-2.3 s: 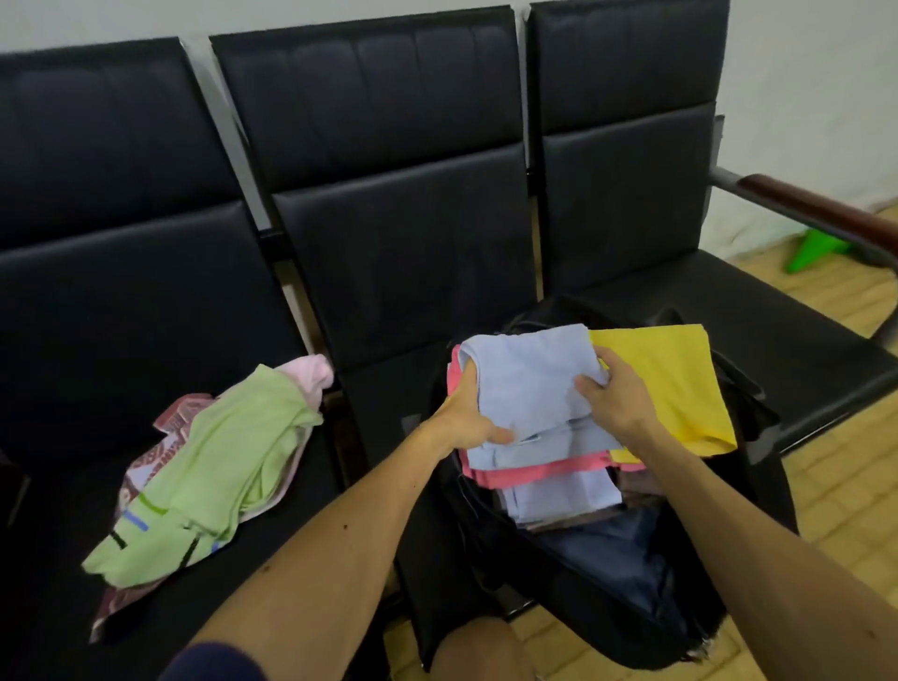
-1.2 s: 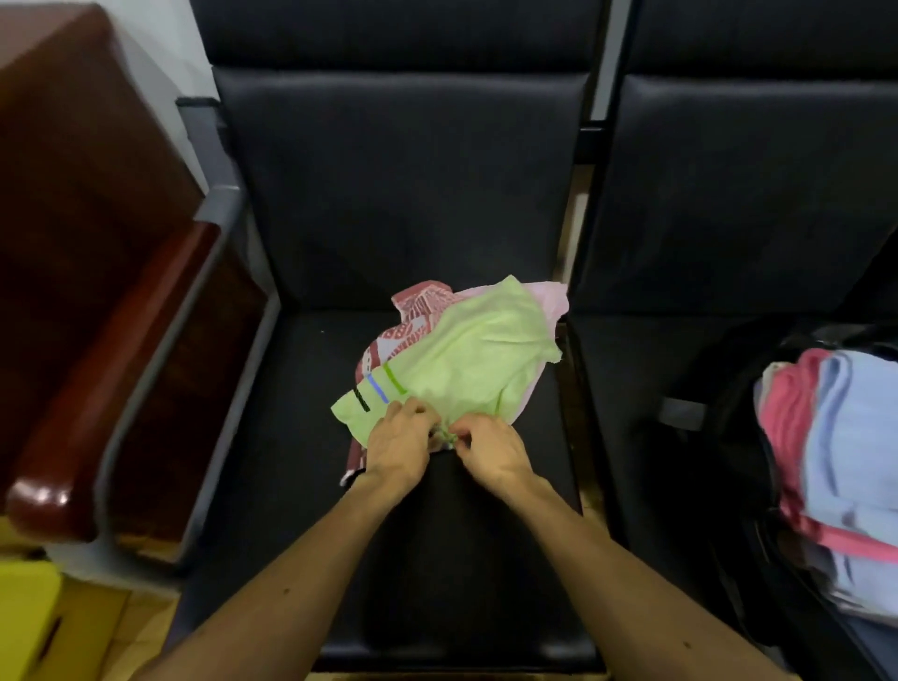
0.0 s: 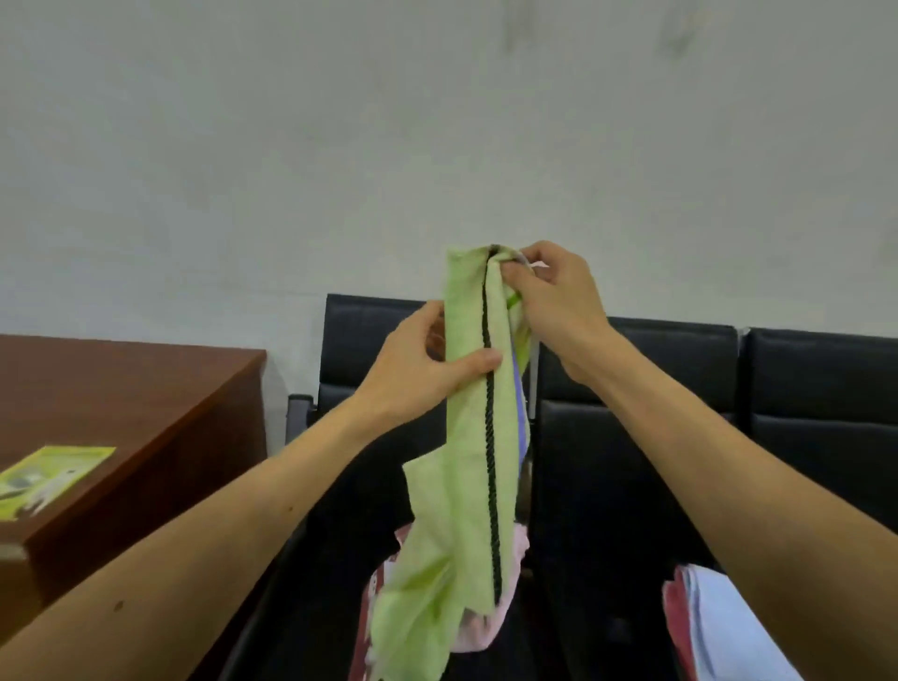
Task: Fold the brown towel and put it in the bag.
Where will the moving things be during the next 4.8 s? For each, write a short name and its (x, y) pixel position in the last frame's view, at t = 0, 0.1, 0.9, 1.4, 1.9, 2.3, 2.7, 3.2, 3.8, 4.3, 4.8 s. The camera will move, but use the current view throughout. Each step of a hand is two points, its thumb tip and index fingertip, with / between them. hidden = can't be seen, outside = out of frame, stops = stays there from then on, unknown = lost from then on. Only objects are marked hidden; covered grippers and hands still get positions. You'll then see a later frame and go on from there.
light green striped towel: (463, 477) (488, 474) (456, 605) outside outside outside outside outside outside outside outside
left hand: (498, 352)/(477, 317) (500, 354)/(498, 342) (542, 418)/(507, 416) (359, 596)/(360, 593) outside outside outside outside outside outside/(472, 675) outside/(394, 668)
right hand: (503, 261)/(501, 273) (521, 232)/(521, 251) (563, 378)/(551, 409) (651, 451)/(650, 491) outside outside outside outside outside outside/(490, 630) (511, 635)/(499, 621)

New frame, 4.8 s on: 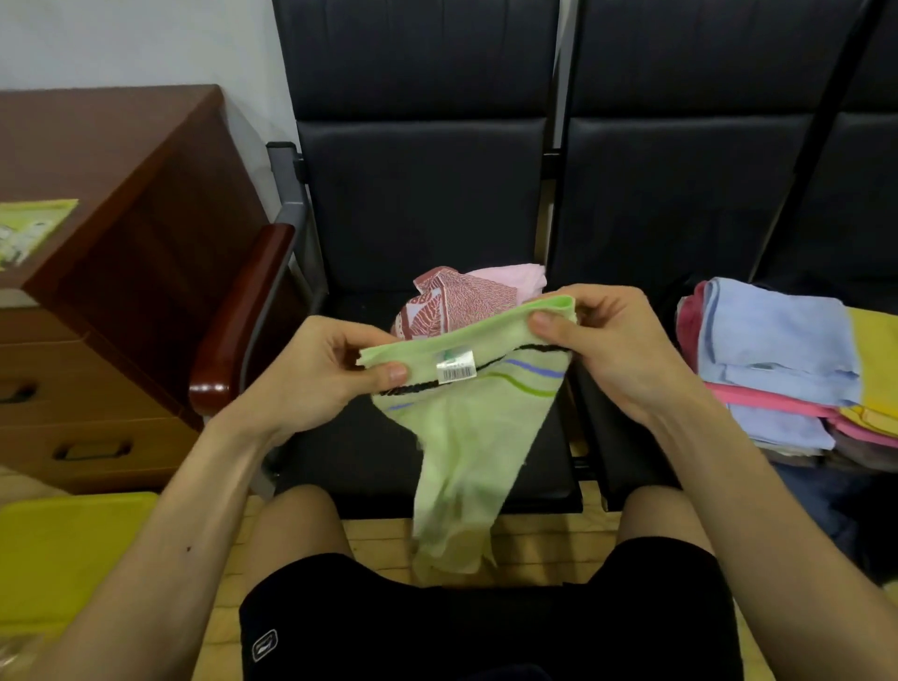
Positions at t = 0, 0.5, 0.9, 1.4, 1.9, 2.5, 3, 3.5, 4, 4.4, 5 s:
light green striped towel: (474, 421) (508, 431) (514, 420) (490, 446) (530, 430) (512, 446) (459, 459) (506, 456) (492, 414) (467, 382) (489, 404)
left hand: (404, 371)/(418, 357) (455, 326)/(465, 337) (498, 319)/(514, 329) (412, 328)/(411, 342) (440, 381)/(508, 403) (487, 441)/(506, 443) (455, 388)/(475, 392) (438, 381)/(460, 371) (442, 310)/(437, 285) (442, 304)/(429, 251) (450, 301)/(439, 286)
right hand: (536, 319)/(522, 309) (588, 331)/(563, 324) (519, 452)/(515, 414) (522, 448)/(493, 448) (581, 340)/(530, 339) (602, 348)/(522, 361) (493, 477)/(478, 454) (556, 371)/(550, 374) (557, 340)/(555, 310) (559, 330)/(558, 303) (575, 312)/(581, 293)

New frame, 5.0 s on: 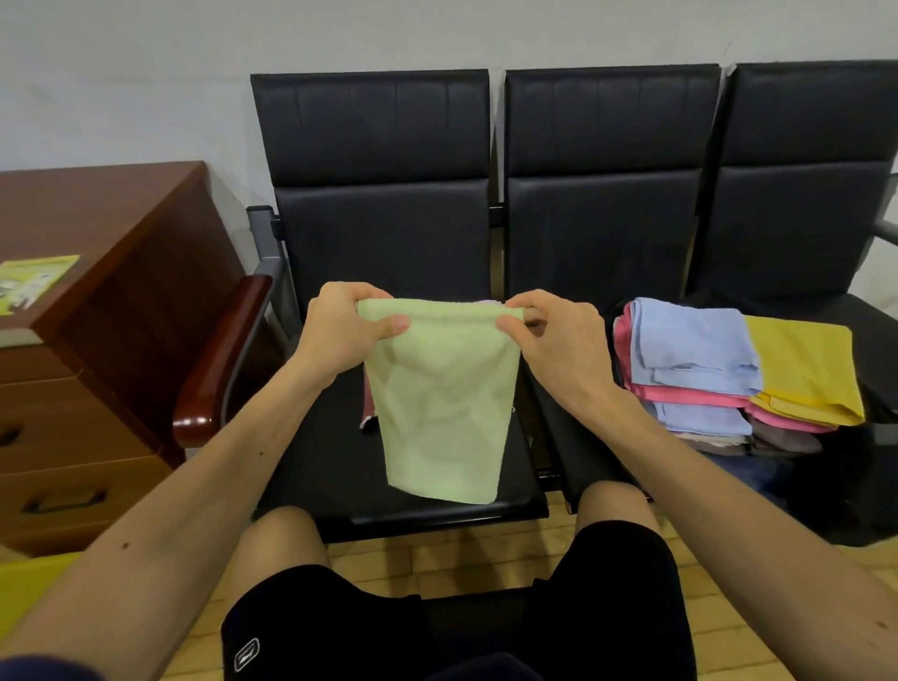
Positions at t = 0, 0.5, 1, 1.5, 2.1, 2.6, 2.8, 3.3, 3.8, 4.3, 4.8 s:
light green striped towel: (443, 396) (453, 398) (456, 420) (474, 433) (481, 462) (472, 448) (464, 426) (472, 400) (496, 405) (513, 443) (695, 352)
left hand: (406, 314)/(397, 304) (418, 327)/(412, 317) (430, 281)/(423, 286) (393, 325)/(412, 341) (438, 408)/(453, 408) (431, 391)/(439, 391) (429, 381)/(438, 377) (431, 358)/(423, 346) (446, 350)/(454, 338) (505, 450)/(501, 352) (670, 376)/(654, 303)
right hand: (502, 313)/(507, 299) (525, 331)/(530, 334) (481, 450)/(467, 424) (519, 383)/(485, 394) (515, 397)/(495, 395) (516, 413)/(537, 370) (516, 407)/(519, 370) (520, 371)/(536, 358) (549, 368)/(535, 360) (554, 462)/(531, 455) (744, 340)/(742, 339)

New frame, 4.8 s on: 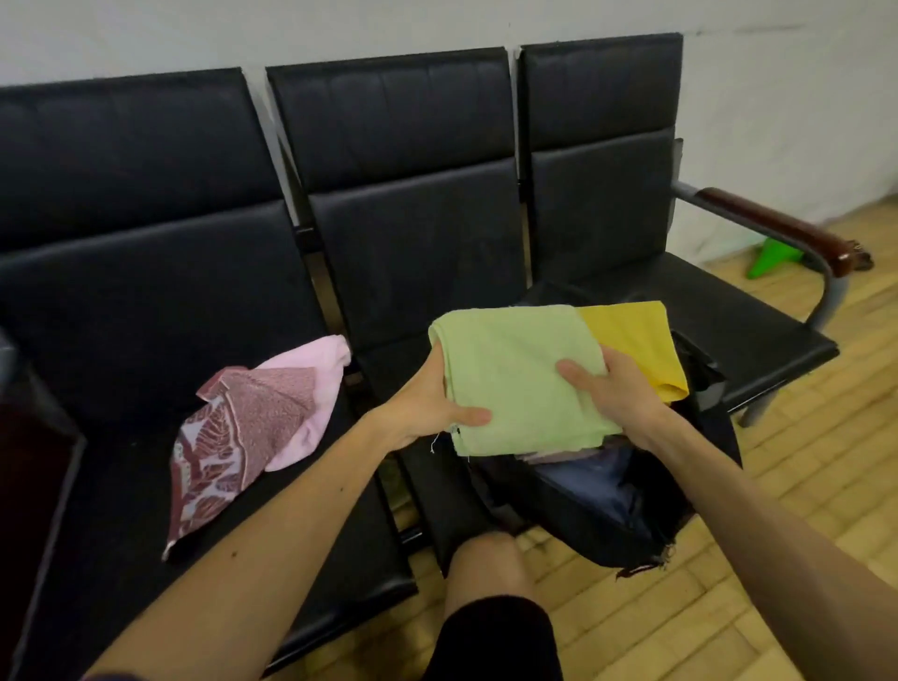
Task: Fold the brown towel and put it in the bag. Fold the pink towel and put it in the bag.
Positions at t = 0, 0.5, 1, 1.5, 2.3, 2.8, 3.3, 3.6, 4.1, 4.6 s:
light green striped towel: (519, 379) (540, 364) stops
reddish-brown leaf-patterned towel: (236, 438) (236, 438) (236, 438) (227, 418) (161, 415) outside outside outside outside outside
left hand: (491, 423)/(466, 334) (517, 388)/(490, 331) (358, 395)/(357, 387) (239, 501)/(225, 479) (125, 393)/(137, 400) outside outside unknown
right hand: (559, 360)/(558, 358) (567, 346)/(575, 346) (415, 395)/(417, 376) (238, 493)/(224, 470) (150, 464)/(167, 425) outside unknown

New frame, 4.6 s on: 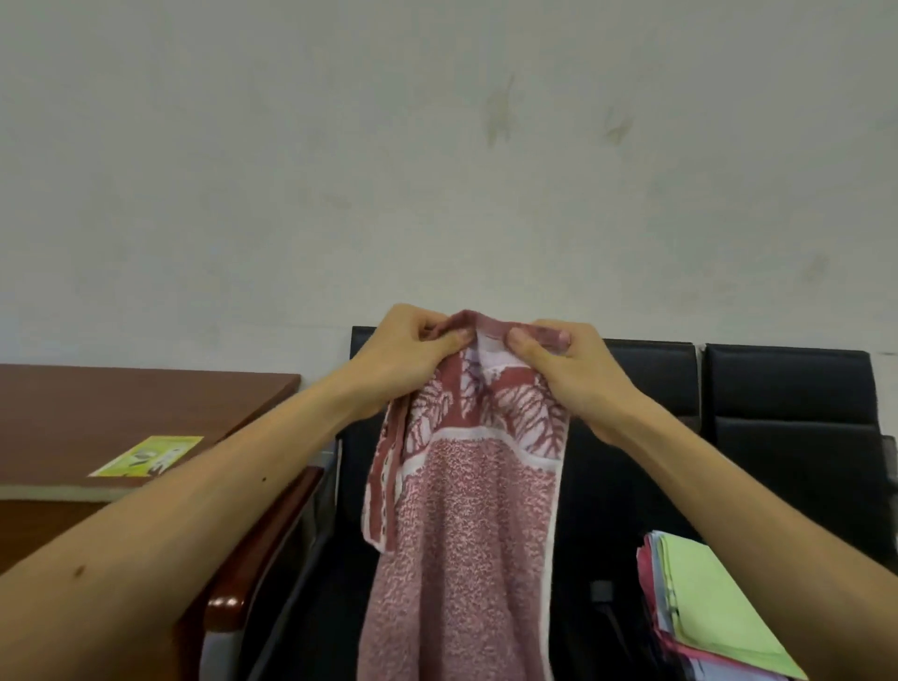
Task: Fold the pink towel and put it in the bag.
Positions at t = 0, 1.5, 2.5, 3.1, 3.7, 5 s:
reddish-brown leaf-patterned towel: (470, 506) outside outside (494, 625) (504, 617) (522, 656)
left hand: (472, 330)/(475, 353) (444, 527)/(452, 533) (490, 530)/(503, 522) (453, 461)/(463, 461) (469, 429)/(478, 433) (421, 513)/(495, 574)
right hand: (507, 333)/(497, 345) (515, 525)/(507, 572) (509, 514)/(489, 525) (551, 465)/(535, 472) (577, 448)/(542, 457) (582, 451)/(555, 463)

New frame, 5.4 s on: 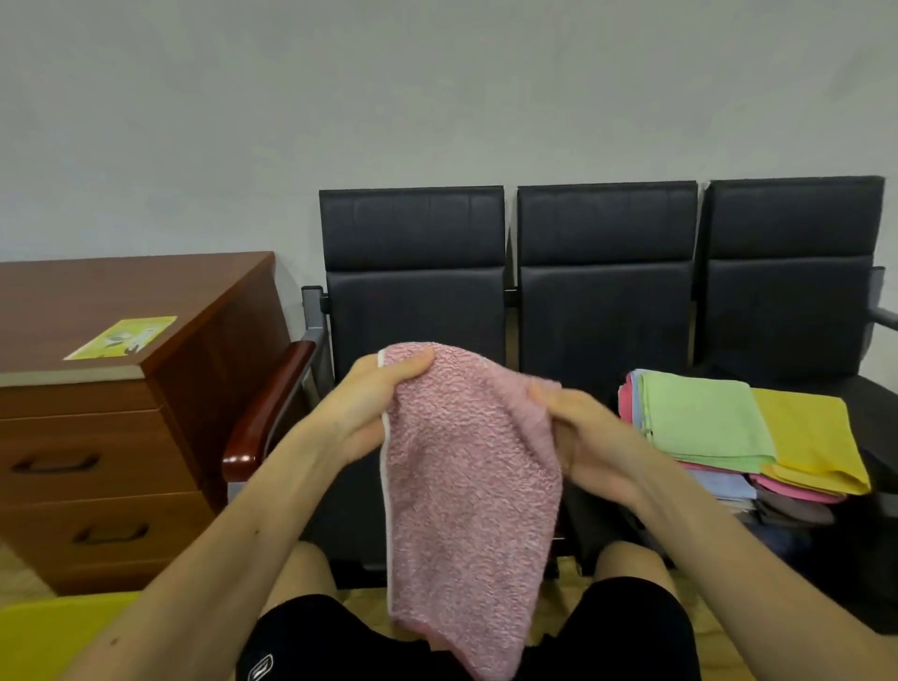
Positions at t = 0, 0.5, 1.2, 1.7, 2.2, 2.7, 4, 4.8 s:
reddish-brown leaf-patterned towel: (467, 491) (461, 438) (464, 450) (463, 418) (466, 452) (501, 502) (504, 442) (596, 453)
left hand: (432, 359)/(442, 357) (421, 336)/(412, 349) (422, 343)/(415, 320) (433, 331)/(429, 326) (437, 288)/(434, 284) (438, 443)/(471, 459) (472, 412)/(466, 394) (558, 411)/(565, 435)
right hand: (514, 386)/(489, 394) (508, 334)/(524, 297) (523, 336)/(521, 324) (545, 344)/(536, 348) (498, 449)/(488, 427) (502, 454)/(495, 446) (542, 423)/(550, 406) (618, 453)/(613, 443)

